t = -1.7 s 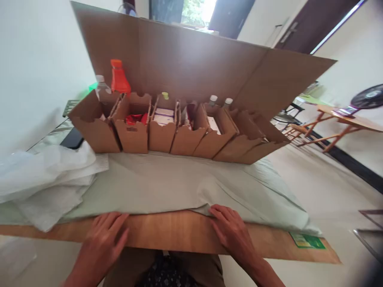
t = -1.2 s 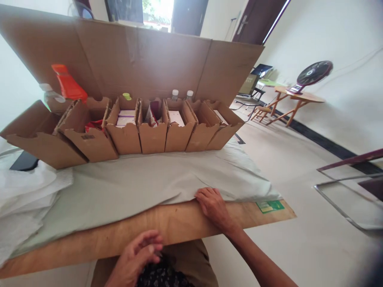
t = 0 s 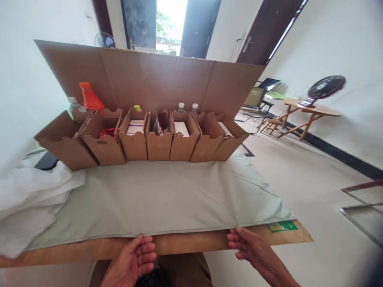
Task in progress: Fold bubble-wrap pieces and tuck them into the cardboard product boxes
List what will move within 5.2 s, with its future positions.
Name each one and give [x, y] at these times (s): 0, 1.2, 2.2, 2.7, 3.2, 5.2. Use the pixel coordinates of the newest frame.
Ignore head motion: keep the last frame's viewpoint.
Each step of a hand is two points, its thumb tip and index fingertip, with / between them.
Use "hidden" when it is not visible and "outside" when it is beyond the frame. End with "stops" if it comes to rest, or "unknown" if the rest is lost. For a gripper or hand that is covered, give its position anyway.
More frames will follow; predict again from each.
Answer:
pale green table cloth: [168, 199] [142, 181] stops
cardboard box with white carton: [227, 137] [227, 137] hidden hidden hidden [212, 182]
left hand: [145, 238]/[149, 242] [100, 239]/[97, 219] [16, 281]/[8, 285] outside outside unknown
right hand: [231, 228]/[234, 236] [108, 219]/[103, 208] [83, 227]/[62, 220] unknown

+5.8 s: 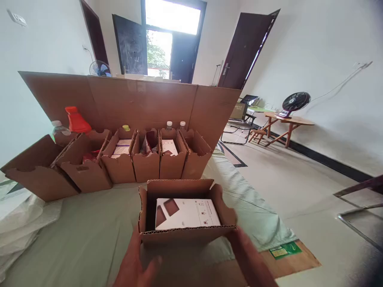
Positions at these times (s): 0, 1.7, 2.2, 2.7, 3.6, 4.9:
small bubble-wrap piece: hidden outside [101, 251] [108, 241] [110, 248] [118, 272]
cardboard box with white carton: [186, 214] [185, 177] stops
left hand: [159, 250]/[149, 213] outside/[59, 269] [90, 245]/[92, 230] [99, 268]/[100, 243] [99, 276]/[111, 262] [117, 261]/[122, 250]
right hand: [235, 224]/[219, 211] outside [132, 283]/[116, 286] [127, 248]/[121, 249] [126, 258]/[121, 263] [134, 271]/[134, 265]

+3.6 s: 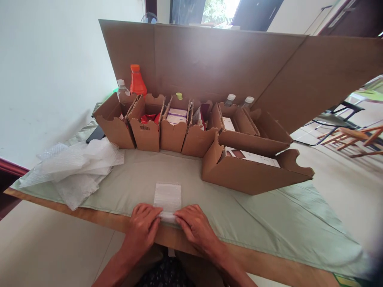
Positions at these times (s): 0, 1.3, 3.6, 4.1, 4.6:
small bubble-wrap piece: [168, 203] [185, 225] [220, 152] hidden hidden
cardboard box with white carton: [251, 167] [251, 167] [270, 163] [302, 204] [323, 166]
left hand: [158, 218]/[165, 212] [178, 216]/[176, 208] [234, 191]/[212, 155] [271, 254]/[253, 199] [329, 237]/[308, 194]
right hand: [178, 215]/[172, 216] [193, 230]/[188, 224] [308, 195]/[305, 183] [368, 222]/[346, 201] [373, 184]/[331, 167]

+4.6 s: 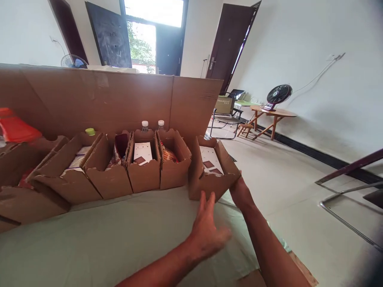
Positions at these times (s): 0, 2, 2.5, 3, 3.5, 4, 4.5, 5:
cardboard box with white carton: [211, 167] [187, 155] stops
cardboard box with snack bag: [174, 159] [231, 255] [135, 193] [139, 185] stops
left hand: [228, 238]/[212, 195] [172, 276]/[165, 223] [99, 236]/[91, 209] outside/[46, 267] outside outside outside outside

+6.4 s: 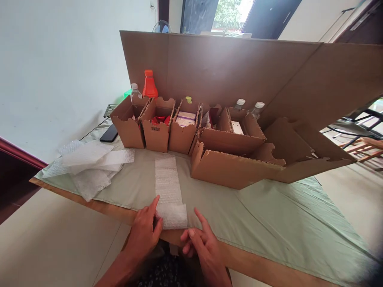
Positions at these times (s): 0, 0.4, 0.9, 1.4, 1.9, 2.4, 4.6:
long bubble-wrap strip: [169, 194] [167, 190] [169, 192] [165, 196] [167, 201] [164, 210] [199, 175]
left hand: [159, 217]/[160, 198] [159, 220]/[160, 202] [160, 210]/[164, 203] [157, 212]/[162, 207] [158, 209]/[164, 204] [156, 211]/[158, 199] [195, 169]/[193, 157]
right hand: [188, 227]/[188, 210] [182, 226]/[173, 222] [183, 214]/[177, 207] [177, 211]/[171, 205] [175, 212]/[171, 205] [170, 212]/[165, 209] [275, 151]/[262, 143]

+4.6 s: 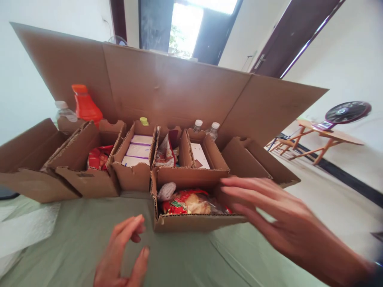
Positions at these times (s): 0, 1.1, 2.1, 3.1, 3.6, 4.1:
cardboard box with snack bag: [194, 201] [217, 249] [231, 195] [227, 164] stops
cardboard box with white carton: [202, 151] [202, 151] [202, 151] [203, 170] outside [224, 277]
left hand: [142, 243]/[139, 220] outside/[179, 285] outside/[252, 240] unknown
right hand: [239, 207]/[223, 194] [301, 273]/[268, 234] [283, 216]/[252, 203] [217, 178]/[210, 170] outside outside/[260, 252]

